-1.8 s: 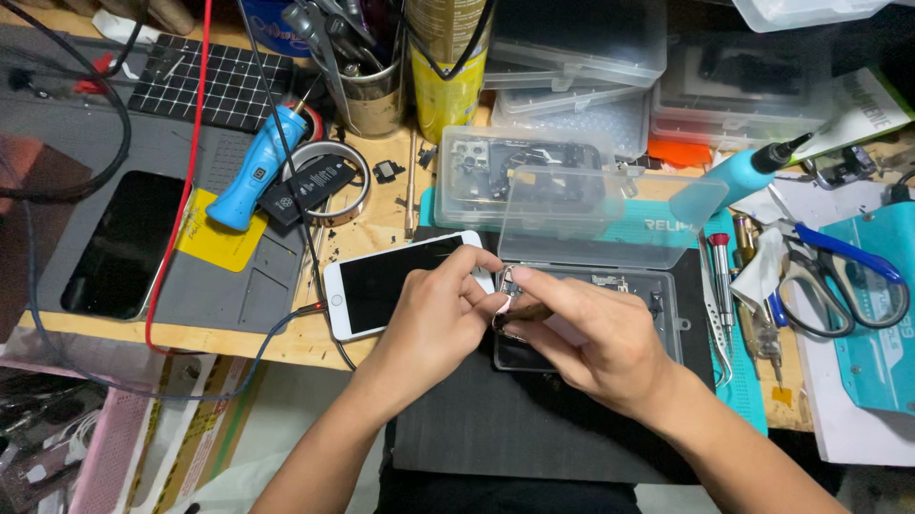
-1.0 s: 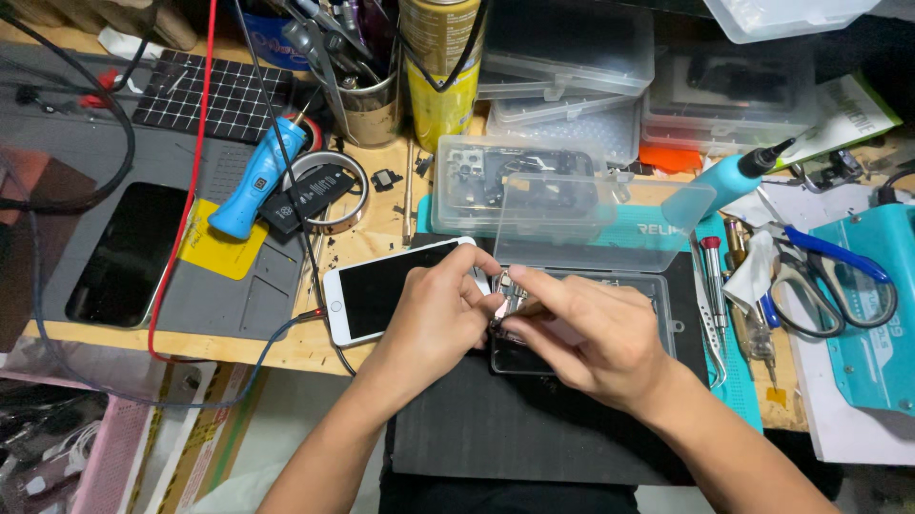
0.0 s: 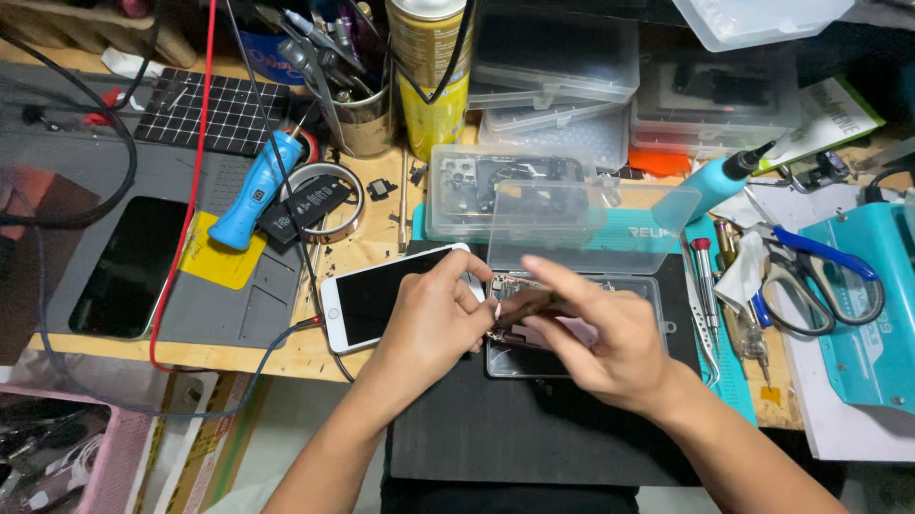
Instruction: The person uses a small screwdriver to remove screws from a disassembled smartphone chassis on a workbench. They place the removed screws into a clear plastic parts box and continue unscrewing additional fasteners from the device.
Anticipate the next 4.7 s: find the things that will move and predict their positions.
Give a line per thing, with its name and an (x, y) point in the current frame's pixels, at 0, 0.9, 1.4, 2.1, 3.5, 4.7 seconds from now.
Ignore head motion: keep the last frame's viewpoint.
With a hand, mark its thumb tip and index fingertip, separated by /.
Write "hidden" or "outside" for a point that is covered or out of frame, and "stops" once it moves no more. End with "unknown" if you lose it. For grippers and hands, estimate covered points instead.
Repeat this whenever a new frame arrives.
pink smartphone chassis: (540, 317) (490, 262) (458, 253) (430, 264) (528, 316) (553, 321)
small brass screwdriver: (532, 304) (687, 281) (599, 294) (550, 286) (712, 269) (621, 286)
left hand: (491, 305)/(489, 282) (412, 271)/(409, 238) (379, 261)/(375, 231) (348, 275)/(342, 242) (468, 310)/(471, 288) (558, 329)/(554, 321)
right hand: (538, 320)/(530, 256) (676, 296)/(685, 270) (591, 305)/(602, 294) (546, 295)/(557, 290) (719, 266)/(727, 252) (633, 290)/(626, 263)

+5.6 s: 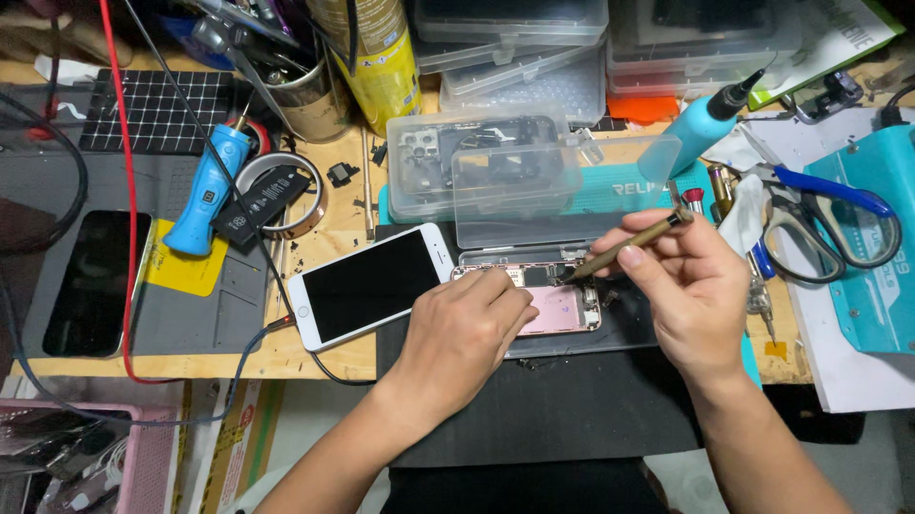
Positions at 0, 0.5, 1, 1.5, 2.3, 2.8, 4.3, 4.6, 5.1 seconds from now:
small brass screwdriver: (625, 247) (634, 249) (627, 257) (620, 258) (606, 256) (612, 264) (616, 267) (593, 309) (588, 316)
left hand: (529, 319)/(518, 310) (520, 317)/(513, 307) (487, 292)/(487, 276) (453, 282)/(450, 263) (455, 289)/(450, 261) (486, 292)/(488, 271) (517, 312)/(514, 302) (506, 311)/(510, 305) (505, 305)/(506, 293)
right hand: (632, 248)/(632, 219) (639, 252)/(640, 222) (629, 259)/(631, 230) (620, 259)/(624, 233) (595, 275)/(614, 238) (601, 283)/(633, 211) (609, 280)/(645, 216) (585, 321)/(586, 301) (580, 322)/(568, 302)

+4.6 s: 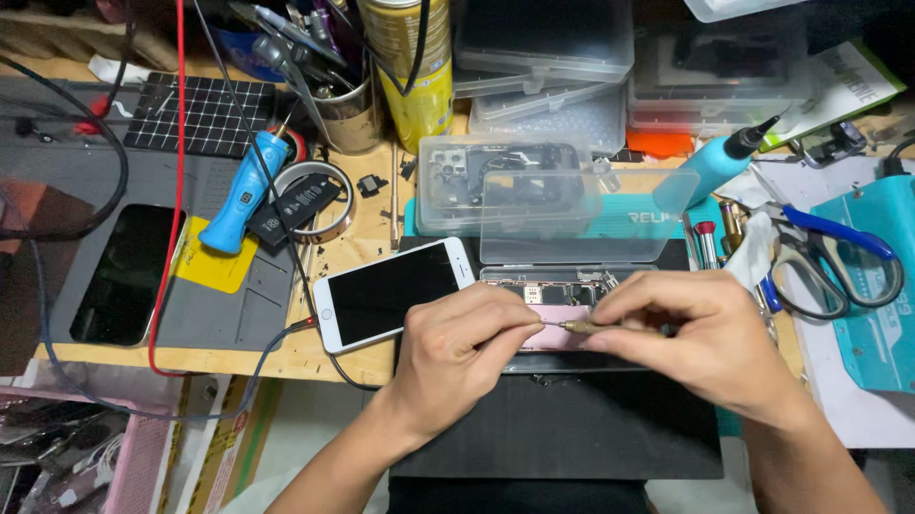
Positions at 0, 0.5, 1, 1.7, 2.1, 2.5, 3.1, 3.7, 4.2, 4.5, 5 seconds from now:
small brass screwdriver: (608, 330) (605, 334) (604, 336) (604, 338) (599, 336) (567, 324) (541, 326) stops
left hand: (527, 325)/(531, 319) (527, 320)/(528, 308) (528, 321)/(529, 309) (525, 325)/(530, 313) (528, 324)/(527, 308) (484, 353)/(471, 274) (476, 360)/(483, 279) (476, 357)/(481, 278) stops
right hand: (599, 341)/(601, 321) (597, 340)/(587, 320) (596, 344)/(585, 321) (593, 344)/(583, 322) (589, 343)/(575, 321) (546, 335)/(535, 315) (524, 335)/(514, 322) (520, 339)/(512, 323) (514, 330)/(514, 317) (513, 337)/(513, 314) (514, 347)/(510, 303)

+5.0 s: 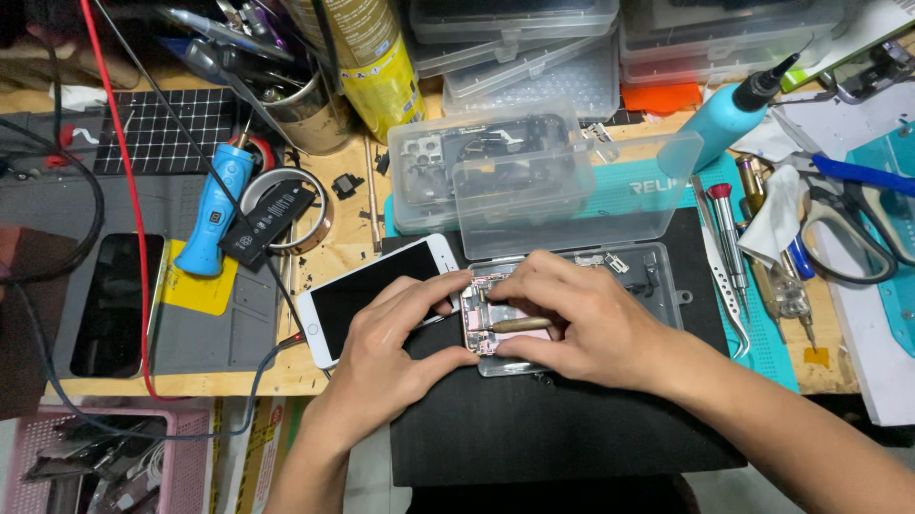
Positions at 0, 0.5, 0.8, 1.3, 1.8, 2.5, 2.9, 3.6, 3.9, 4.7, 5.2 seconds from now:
small brass screwdriver: (532, 323) (532, 321) (532, 322) (530, 323) (618, 292) (612, 307) (602, 309) (612, 316) stops
left hand: (477, 360)/(467, 271) (474, 360)/(466, 271) (474, 361)/(467, 273) (476, 359)/(467, 273) (498, 346)/(490, 273) (514, 330)/(529, 305) (510, 325)/(525, 297) (545, 331)/(528, 308) (545, 324)/(535, 313) stops
right hand: (511, 346)/(503, 299) (516, 335)/(503, 298) (510, 335)/(502, 299) (511, 334)/(511, 313) (605, 303)/(593, 283) (597, 317)/(588, 297) (585, 318)/(577, 301) (606, 321)/(591, 302) stops

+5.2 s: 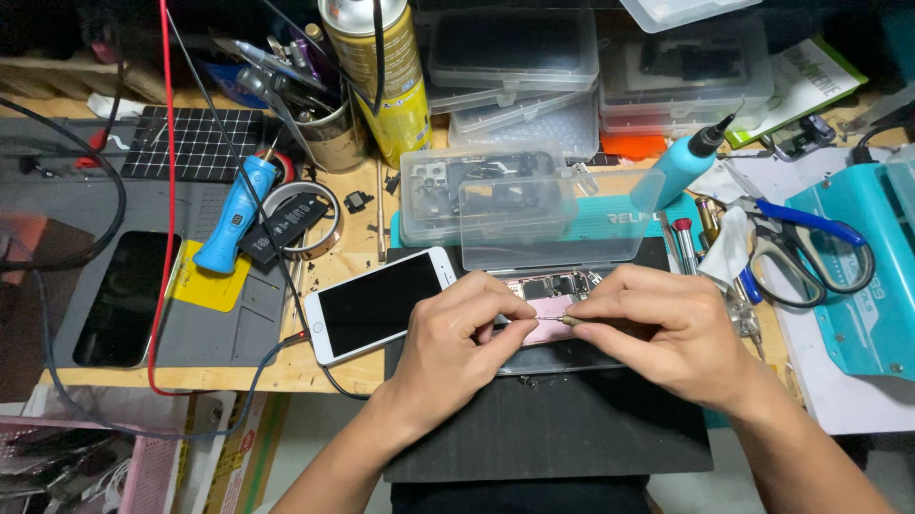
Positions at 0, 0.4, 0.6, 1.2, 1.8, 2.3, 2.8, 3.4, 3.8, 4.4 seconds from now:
small brass screwdriver: (595, 323) (589, 324) (587, 324) (590, 324) (591, 327) (586, 324) (584, 324) (581, 324) (527, 328) (523, 334)
right hand: (586, 329)/(577, 310) (581, 329)/(570, 314) (582, 328)/(572, 312) (581, 330)/(571, 311) (581, 331)/(569, 313) (577, 331)/(567, 313) (576, 330)/(566, 312) (570, 329)/(560, 311) (517, 338)/(513, 322) (513, 342)/(510, 331)

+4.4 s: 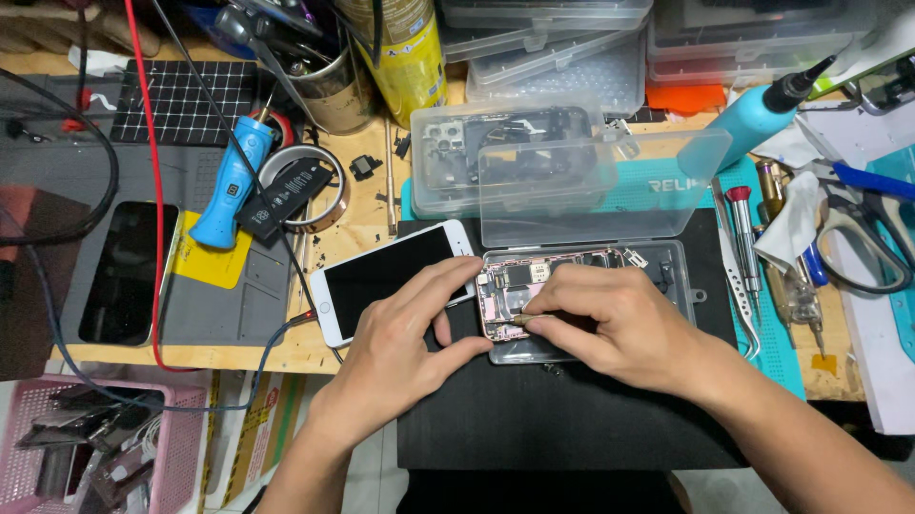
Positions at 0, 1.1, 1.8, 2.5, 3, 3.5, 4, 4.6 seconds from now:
right hand: (536, 327)/(533, 314) (533, 329)/(524, 310) (527, 332)/(525, 300) (523, 332)/(518, 297) (522, 333)/(516, 294) (525, 332)/(517, 297) (525, 319)/(525, 305) (528, 323)/(527, 306)

